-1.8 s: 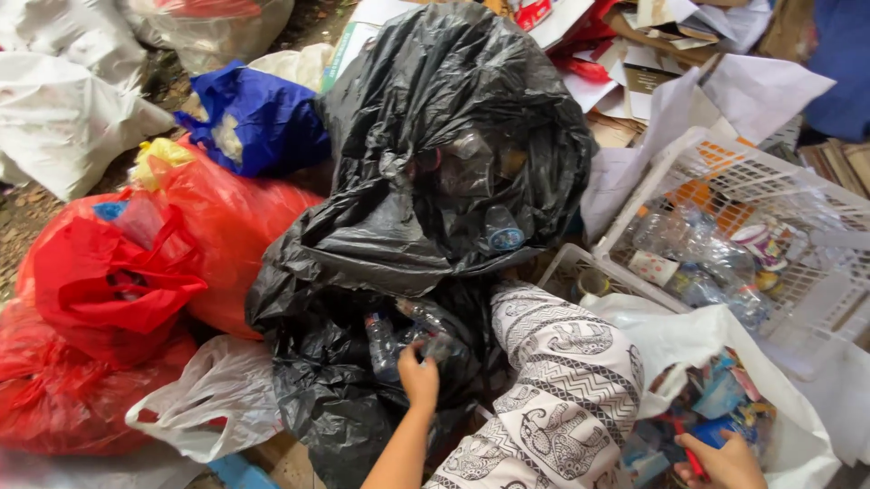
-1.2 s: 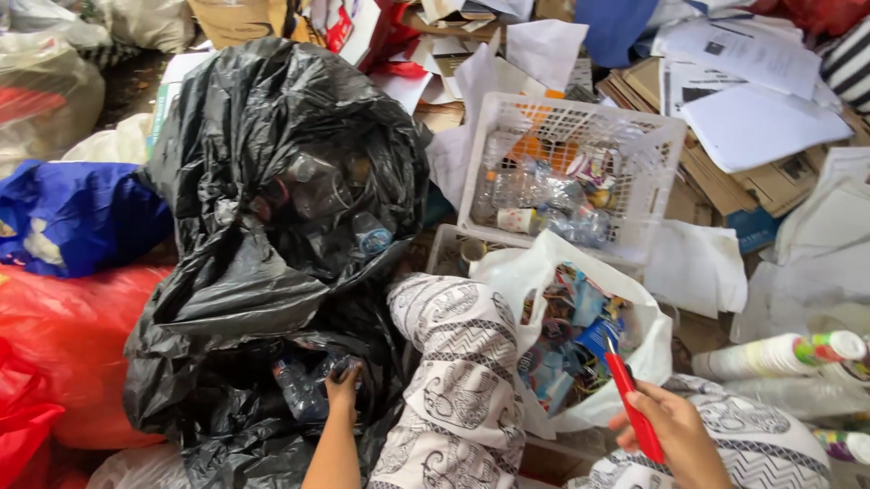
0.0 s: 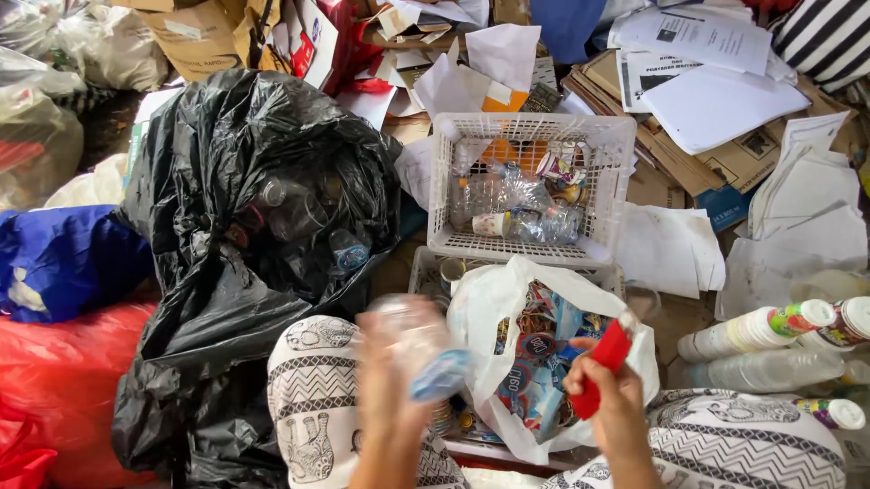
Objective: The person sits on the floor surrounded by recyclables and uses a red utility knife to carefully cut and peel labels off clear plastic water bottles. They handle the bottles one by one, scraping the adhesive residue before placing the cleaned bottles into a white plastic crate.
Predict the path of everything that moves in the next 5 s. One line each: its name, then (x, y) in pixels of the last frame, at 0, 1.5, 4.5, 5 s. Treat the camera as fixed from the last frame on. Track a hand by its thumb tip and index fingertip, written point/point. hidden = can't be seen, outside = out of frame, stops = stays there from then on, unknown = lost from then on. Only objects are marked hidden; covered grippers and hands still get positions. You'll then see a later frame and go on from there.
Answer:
clear plastic cup with blue Aqua label: (419, 348) (506, 343) (472, 316) (485, 324)
red utility knife: (602, 364) (568, 385) hidden hidden
left hand: (390, 331)/(419, 314) (482, 322)/(482, 318) (452, 300)/(451, 307) (459, 303)/(461, 312)
right hand: (586, 364)/(576, 344) (540, 391)/(555, 368) unknown

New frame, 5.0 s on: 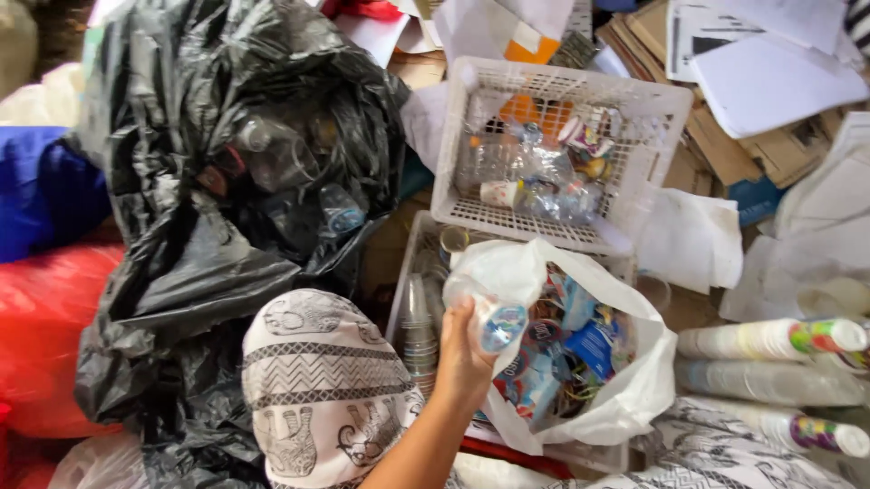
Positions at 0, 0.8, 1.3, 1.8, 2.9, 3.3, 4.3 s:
clear plastic cup with blue Aqua label: (489, 318) (567, 309) (691, 278) (639, 265) (517, 293) stops
red utility knife: hidden (668, 365) (850, 385) (779, 356) (598, 333) (598, 332) (608, 334)
left hand: (464, 291)/(463, 300) (536, 291)/(550, 287) (676, 250)/(695, 258) (625, 243)/(647, 241) (508, 287)/(490, 261) (508, 288)/(489, 269) (511, 288)/(495, 263)

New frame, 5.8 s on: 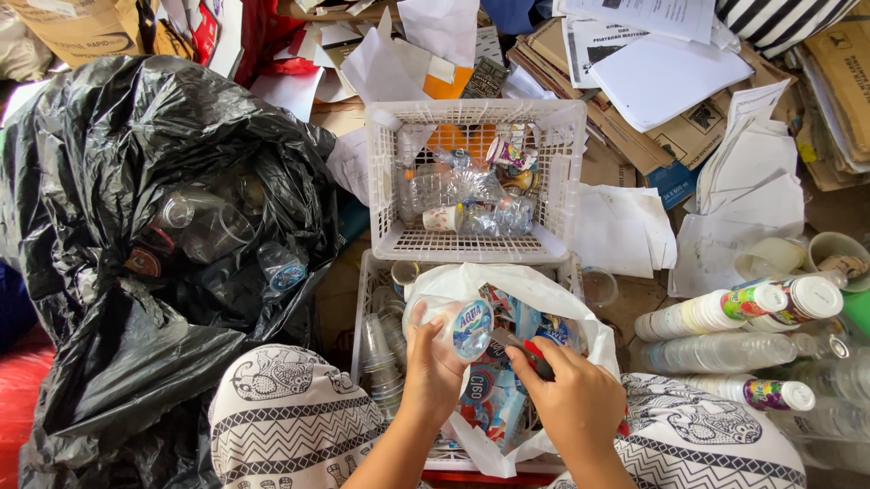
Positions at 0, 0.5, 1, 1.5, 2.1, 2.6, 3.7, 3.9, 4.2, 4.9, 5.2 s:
clear plastic cup with blue Aqua label: (453, 326) (453, 325) (460, 328) (460, 326) (449, 318) (467, 333) (451, 350) (451, 345) (447, 334) (450, 340) (449, 341)
red utility knife: (533, 355) (544, 350) (539, 351) (537, 348) (543, 350) (535, 352) (518, 373) (521, 369) (524, 359) stops
left hand: (436, 324)/(423, 300) (435, 325)/(426, 297) (443, 332)/(428, 302) (443, 330)/(427, 303) (430, 317)/(428, 296) (435, 316)/(468, 307) (418, 310)/(448, 310) (412, 311)/(454, 311) (428, 309)/(445, 305) (436, 314)/(435, 309) (434, 316)/(433, 309)
right hand: (515, 350)/(539, 345) (531, 345)/(549, 340) (527, 346)/(546, 342) (523, 344)/(545, 341) (525, 344)/(546, 341) (520, 355)/(528, 336) (486, 375)/(494, 359) (497, 369)/(497, 352) (513, 360)/(512, 334) (517, 358)/(507, 332) (515, 359)/(505, 333)

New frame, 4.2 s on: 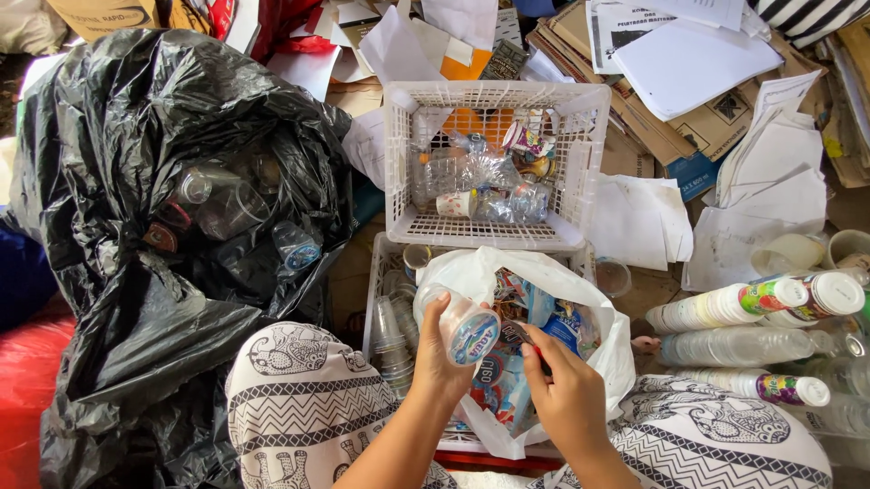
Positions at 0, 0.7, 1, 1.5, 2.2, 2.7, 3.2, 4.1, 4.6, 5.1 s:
red utility knife: (537, 352) (532, 352) (531, 352) (526, 352) (517, 362) (516, 361) (512, 364) (516, 367) (529, 363) (526, 367)
left hand: (443, 299)/(458, 296) (450, 304)/(448, 300) (448, 305)/(446, 300) (449, 305)/(439, 292) (458, 308)/(447, 296) (448, 303)/(444, 291) (440, 303)/(443, 294) (443, 304)/(436, 293) (459, 300)/(462, 296) (449, 303)/(471, 298)
right hand: (526, 353)/(526, 327) (530, 351)/(521, 325) (528, 352)/(519, 325) (527, 352)/(518, 322) (512, 365)/(513, 339) (508, 369)/(511, 343) (500, 373)/(500, 351) (508, 375)/(507, 358) (519, 361)/(524, 365) (517, 362)/(524, 366)

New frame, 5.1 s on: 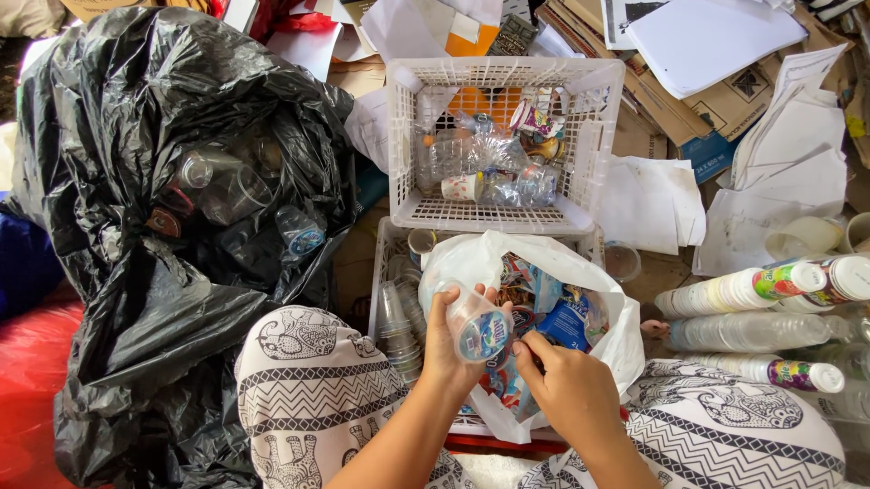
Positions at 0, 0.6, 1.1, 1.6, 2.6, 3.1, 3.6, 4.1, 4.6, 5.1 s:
clear plastic cup with blue Aqua label: (473, 323) (468, 319) (455, 320) (455, 318) (475, 313) (471, 314) (471, 312) (471, 315) (463, 309) (462, 309)
left hand: (452, 291)/(475, 285) (446, 289)/(467, 280) (428, 294)/(449, 283) (425, 298)/(450, 282) (453, 284)/(464, 276) (449, 285)/(459, 280) (446, 285)/(454, 280) (447, 289)/(449, 277) (434, 283)/(456, 275) (426, 296)/(443, 281)
right hand: (521, 351)/(528, 354) (519, 352)/(524, 356) (510, 348)/(517, 351) (503, 351)/(511, 355) (515, 345)/(524, 338) (521, 339)/(531, 331) (514, 346)/(522, 340) (505, 342)/(513, 339) (499, 347)/(506, 341) (499, 345)/(505, 338)

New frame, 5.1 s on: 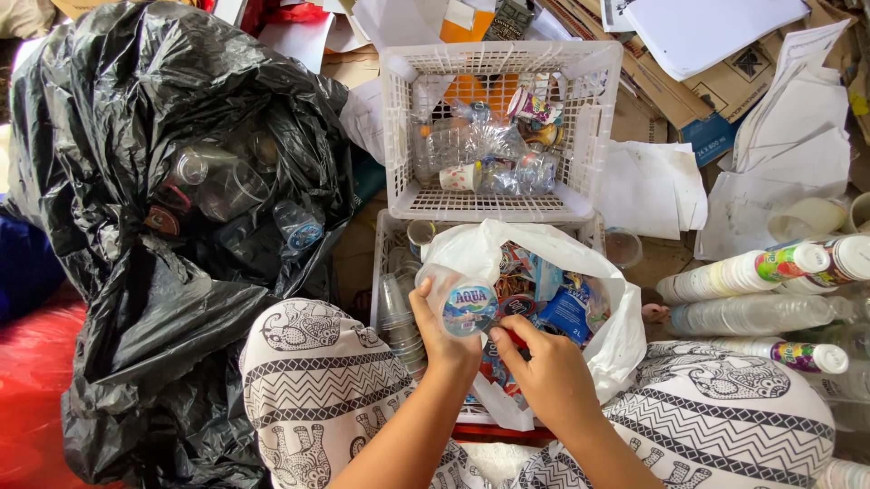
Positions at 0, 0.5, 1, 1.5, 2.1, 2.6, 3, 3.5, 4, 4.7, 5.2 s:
clear plastic cup with blue Aqua label: (459, 302) (469, 301) (461, 302) (454, 301) (470, 298) (454, 301) (446, 305) (448, 299) (449, 302) (449, 302) (413, 285)
red utility knife: (514, 338) (535, 336) (525, 342) (515, 341) (529, 337) (523, 339) (518, 342) (522, 340) (514, 341) (524, 335) (571, 334)
left hand: (422, 289)/(440, 274) (440, 272)/(466, 269) (438, 278)/(458, 272) (419, 287)/(446, 274) (436, 280)/(458, 265) (426, 274)/(448, 267) (416, 288)/(452, 266) (412, 290)/(435, 275) (411, 296)/(421, 282) (419, 301)/(420, 278) (380, 282)/(384, 264)
right hand: (496, 337)/(502, 329) (521, 329)/(523, 319) (512, 333)/(515, 317) (503, 337)/(504, 321) (513, 326)/(514, 313) (510, 331)/(511, 318) (505, 334)/(504, 321) (505, 333)/(507, 318) (498, 335)/(500, 320) (487, 328)/(510, 339) (541, 339)/(579, 343)

